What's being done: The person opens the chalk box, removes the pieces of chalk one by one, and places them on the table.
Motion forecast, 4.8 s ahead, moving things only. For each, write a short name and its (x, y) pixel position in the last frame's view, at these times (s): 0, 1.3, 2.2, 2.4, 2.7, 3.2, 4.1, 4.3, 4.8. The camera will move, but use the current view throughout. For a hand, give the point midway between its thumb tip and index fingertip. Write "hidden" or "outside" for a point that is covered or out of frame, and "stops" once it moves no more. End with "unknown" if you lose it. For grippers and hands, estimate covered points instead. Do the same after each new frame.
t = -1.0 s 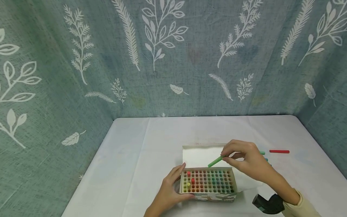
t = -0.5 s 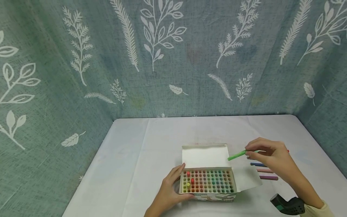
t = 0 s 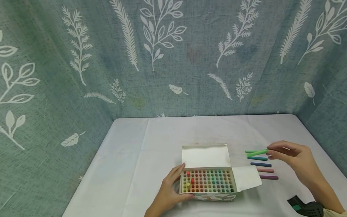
light green chalk stick: (257, 153) (276, 153) (279, 158) (278, 158) (282, 159) stops
right hand: (262, 149) (284, 151) (288, 156) (288, 156) (283, 152) (265, 144) (236, 160) (225, 166) (201, 178)

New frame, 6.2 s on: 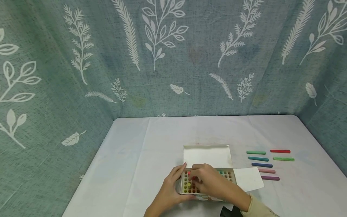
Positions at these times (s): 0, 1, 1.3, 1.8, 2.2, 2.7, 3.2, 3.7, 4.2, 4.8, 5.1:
red chalk stick: (194, 180) (206, 170) (215, 166) (230, 162) (243, 157) (261, 155) (271, 157) (280, 159) (285, 163) (288, 166) (289, 168)
right hand: (183, 181) (205, 165) (216, 162) (233, 158) (248, 153) (266, 151) (276, 153) (284, 156) (289, 160) (291, 164) (294, 166)

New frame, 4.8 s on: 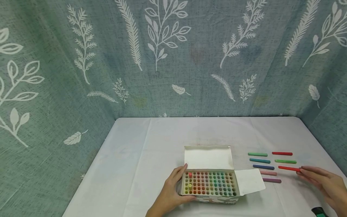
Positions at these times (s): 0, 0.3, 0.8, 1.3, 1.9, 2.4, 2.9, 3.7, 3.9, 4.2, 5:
right hand: (293, 166) (296, 169) (298, 169) (297, 165) (274, 154) (251, 158) (226, 168) (191, 176) (187, 176) (182, 176) (181, 177)

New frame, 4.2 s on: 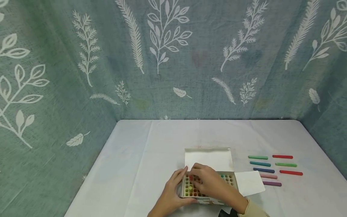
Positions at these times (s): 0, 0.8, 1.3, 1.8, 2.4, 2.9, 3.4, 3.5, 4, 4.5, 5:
coral pink chalk stick: (191, 177) (191, 175) (191, 174) (193, 174) (203, 170) (217, 166) (230, 163) (233, 162) (248, 163) (265, 164) (280, 166)
right hand: (182, 178) (181, 178) (182, 174) (185, 173) (199, 168) (216, 162) (232, 160) (236, 159) (252, 159) (269, 159) (285, 161)

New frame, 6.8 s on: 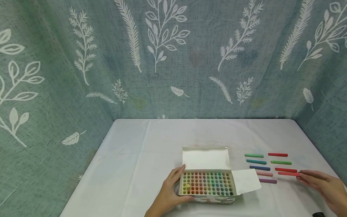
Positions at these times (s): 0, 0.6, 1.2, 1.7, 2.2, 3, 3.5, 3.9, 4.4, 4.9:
right hand: (294, 172) (294, 173) (292, 169) (273, 160) (249, 163) (206, 176) (184, 187) (179, 189) (179, 187) (180, 180)

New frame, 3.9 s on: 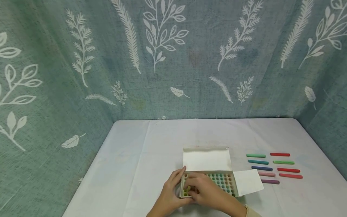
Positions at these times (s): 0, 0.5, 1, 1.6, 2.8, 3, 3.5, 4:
yellow chalk stick: (189, 188) (189, 187) (191, 183) (199, 178) (233, 171) (240, 170) (254, 169) (265, 168)
right hand: (180, 191) (180, 189) (181, 182) (194, 175) (234, 167) (242, 165) (257, 163) (269, 162)

